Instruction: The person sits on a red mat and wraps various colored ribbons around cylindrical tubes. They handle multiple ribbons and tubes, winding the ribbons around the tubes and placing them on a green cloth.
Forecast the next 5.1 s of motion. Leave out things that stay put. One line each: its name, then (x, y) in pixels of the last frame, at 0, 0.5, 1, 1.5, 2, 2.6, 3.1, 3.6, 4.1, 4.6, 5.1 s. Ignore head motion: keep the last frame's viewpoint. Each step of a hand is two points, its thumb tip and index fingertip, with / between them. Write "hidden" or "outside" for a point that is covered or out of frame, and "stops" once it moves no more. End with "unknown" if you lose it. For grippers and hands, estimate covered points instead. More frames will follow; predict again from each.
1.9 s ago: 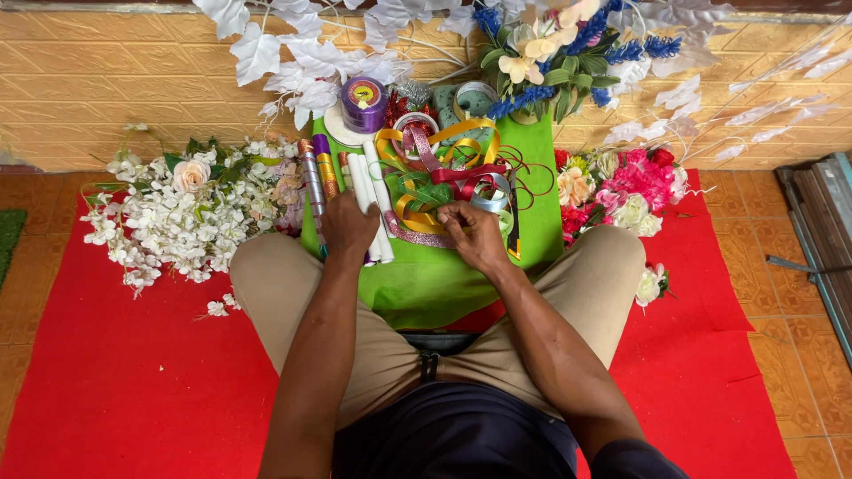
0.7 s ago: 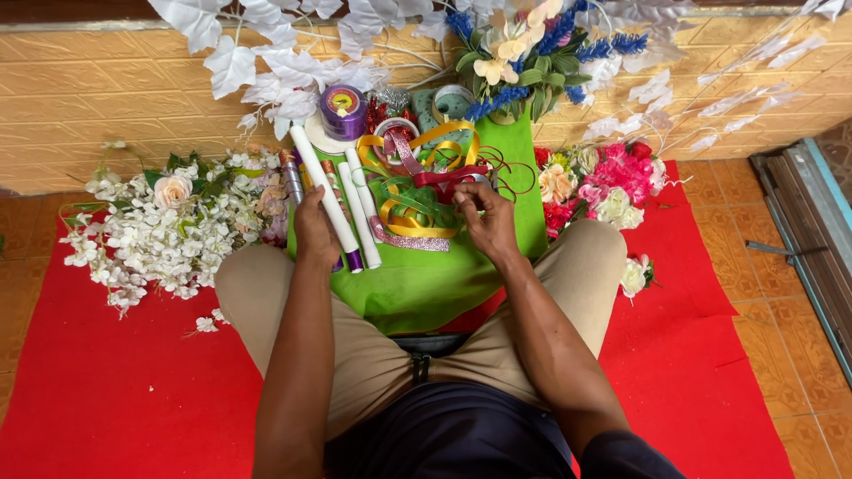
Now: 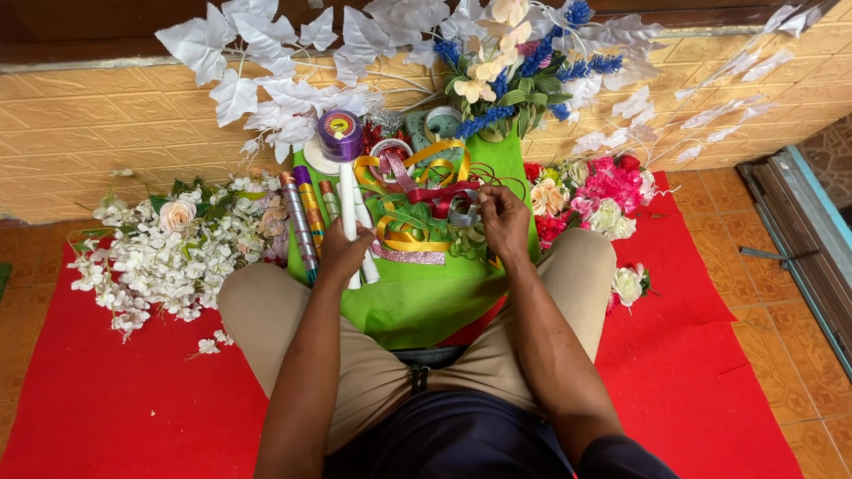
white tube: (349, 217) (350, 215) (343, 219) (326, 218) (299, 215) (268, 220) (308, 217) (316, 221) (297, 221) (337, 220) (306, 220)
dark red ribbon: (439, 194) (436, 196) (441, 187) (456, 185) (448, 193) (445, 202) stops
pink glitter ribbon: (398, 170) (398, 170) (398, 170) (398, 170) (398, 170) (398, 170) (398, 170) (395, 180) (396, 176) (360, 218) (370, 217)
left hand: (374, 230)/(363, 230) (371, 230)/(362, 229) (367, 231)/(361, 229) (346, 215)/(346, 218) (282, 218)/(311, 205) (254, 221)/(279, 210) (294, 212)/(317, 209) (305, 216)/(324, 215) (284, 218)/(307, 214) (335, 207)/(352, 220) (334, 210)/(324, 215)
right hand: (485, 197)/(481, 191) (431, 219)/(432, 211) (459, 172)/(449, 165) (486, 177)/(481, 163) (470, 193)/(462, 185) (471, 198)/(462, 191) (474, 191)/(466, 184) (411, 216)/(408, 207) (416, 189)/(407, 181) (377, 223)/(363, 212) (390, 253)/(381, 242)

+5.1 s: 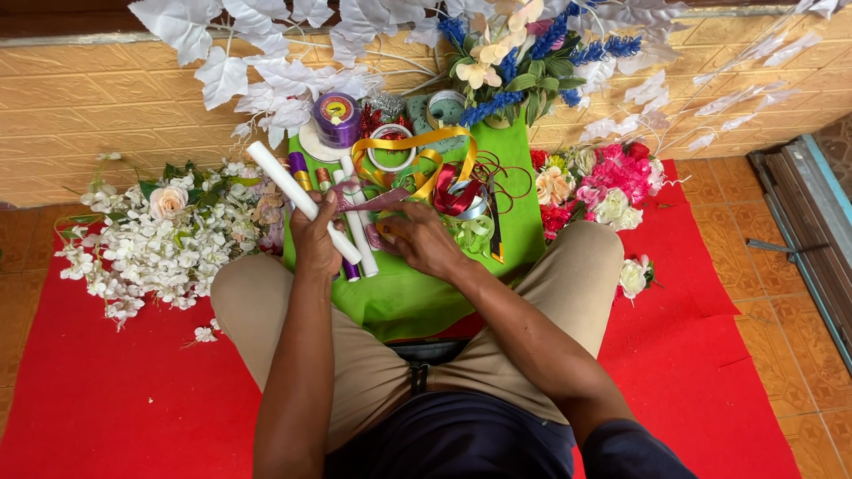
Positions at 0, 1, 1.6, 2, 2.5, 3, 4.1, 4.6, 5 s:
white tube: (304, 202) (275, 204) (325, 204) (323, 205) (332, 206) (337, 205) (350, 206) (376, 187) (316, 60)
pink glitter ribbon: (370, 201) (344, 174) (372, 190) (382, 192) (377, 195) (379, 193) (380, 198) (385, 191) (391, 183)
yellow satin ribbon: (434, 137) (434, 137) (434, 137) (433, 137) (381, 98) (383, 24) (349, 94) (420, 145) (404, 158)
left hand: (333, 192)/(322, 198) (300, 193)/(291, 201) (358, 201)/(346, 204) (357, 202)/(344, 204) (368, 206)/(348, 209) (365, 211)/(358, 209) (381, 215)/(370, 218) (388, 214)/(373, 200) (347, 91)/(332, 87)
right hand: (391, 238)/(382, 227) (419, 161)/(415, 131) (416, 190)/(409, 181) (463, 161)/(460, 145) (406, 115)/(397, 90) (416, 12)/outside (365, 129)/(356, 82) (411, 136)/(415, 91) (449, 167)/(464, 141)

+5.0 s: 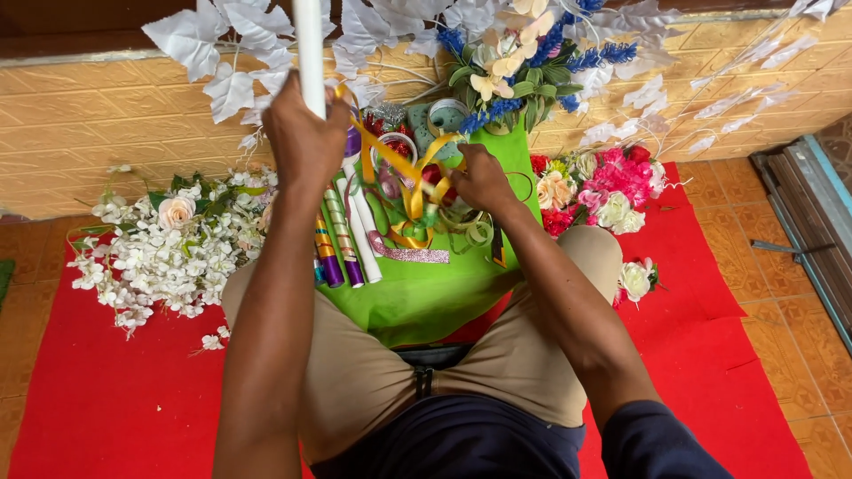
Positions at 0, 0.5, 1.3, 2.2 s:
white tube: (311, 67) (271, 18) (356, 69) (285, 101)
yellow satin ribbon: (397, 160) (372, 96) (406, 134) (393, 155)
left hand: (341, 97)/(328, 92) outside/(277, 9) (391, 81)/(375, 88) (330, 104)/(322, 114)
right hand: (445, 169)/(460, 144) (418, 154)/(416, 147) (409, 173)/(410, 151) (466, 195)/(466, 193)

